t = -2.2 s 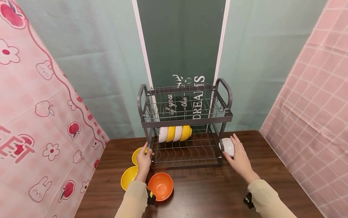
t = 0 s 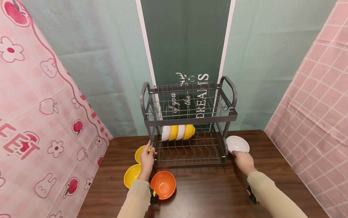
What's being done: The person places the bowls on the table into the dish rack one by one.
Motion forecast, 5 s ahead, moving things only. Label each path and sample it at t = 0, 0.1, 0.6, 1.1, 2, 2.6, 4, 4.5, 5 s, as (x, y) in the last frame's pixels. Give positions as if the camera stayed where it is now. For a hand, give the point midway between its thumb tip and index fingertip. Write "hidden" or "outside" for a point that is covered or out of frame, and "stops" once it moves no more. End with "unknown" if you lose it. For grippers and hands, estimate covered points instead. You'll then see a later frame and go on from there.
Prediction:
white bowl: (238, 145) (238, 145) (243, 146) (244, 145) (229, 144) (212, 142) (186, 148) (185, 152) (184, 152)
left hand: (154, 145) (154, 145) (154, 145) (154, 145) (155, 146) (174, 150) (181, 154) stops
right hand: (240, 157) (240, 156) (244, 158) (246, 159) (233, 159) (218, 157) (196, 151) (192, 155) (190, 153)

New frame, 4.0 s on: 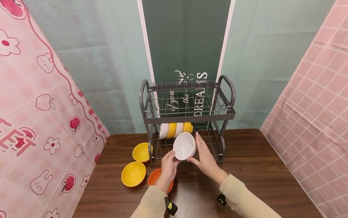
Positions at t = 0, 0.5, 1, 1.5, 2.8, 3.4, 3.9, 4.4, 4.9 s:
white bowl: (185, 146) (184, 150) (183, 149) (192, 142) (196, 131) (194, 129) stops
left hand: (179, 152) (179, 154) (179, 154) (159, 144) (153, 146) stops
right hand: (195, 149) (190, 153) (188, 151) (197, 144) (199, 129) (196, 127) (194, 127) stops

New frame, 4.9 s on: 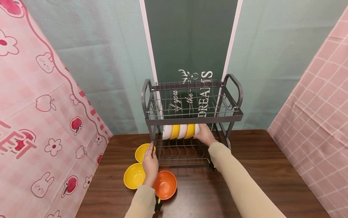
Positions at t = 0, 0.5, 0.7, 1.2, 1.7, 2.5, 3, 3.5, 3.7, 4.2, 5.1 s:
right hand: (198, 129) (196, 130) (197, 129) (198, 129) (200, 127) (196, 137) (188, 162) (180, 184) (178, 188) (173, 199) (179, 197)

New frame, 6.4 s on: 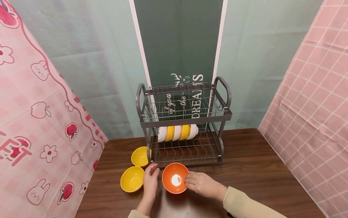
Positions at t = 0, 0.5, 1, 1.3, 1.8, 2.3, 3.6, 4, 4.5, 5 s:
orange bowl: (176, 178) (177, 175) (175, 169) (178, 168) (179, 167) (180, 163) (202, 135) (201, 131) (200, 130) (199, 129)
left hand: (160, 168) (168, 174) (166, 173) (170, 172) (171, 171) (172, 167) (150, 152) stops
right hand: (190, 187) (191, 184) (187, 170) (188, 166) (187, 167) (187, 163) (206, 134) (203, 131) (200, 130) (199, 131)

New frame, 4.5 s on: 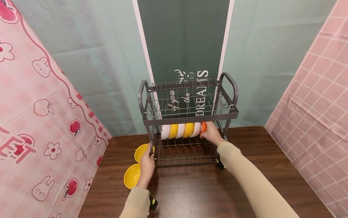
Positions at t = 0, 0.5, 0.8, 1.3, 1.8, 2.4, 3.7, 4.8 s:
left hand: (154, 150) (154, 150) (154, 149) (154, 149) (154, 149) (153, 150) (153, 157) (149, 186)
right hand: (204, 128) (203, 129) (202, 128) (203, 127) (203, 128) (203, 125) (202, 157) (200, 163)

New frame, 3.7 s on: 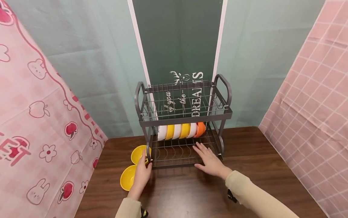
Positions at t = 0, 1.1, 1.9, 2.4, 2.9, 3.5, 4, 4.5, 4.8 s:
yellow bowl: (128, 177) (132, 176) (129, 173) (132, 164) (147, 159) (167, 159) (170, 159) (168, 159) (167, 153)
left hand: (150, 157) (145, 186) (142, 182) (145, 173) (160, 169) (180, 171) (182, 173) (180, 173) (177, 168)
right hand: (198, 157) (197, 163) (196, 163) (196, 162) (186, 158) (181, 159) (179, 158) (176, 156) (174, 152)

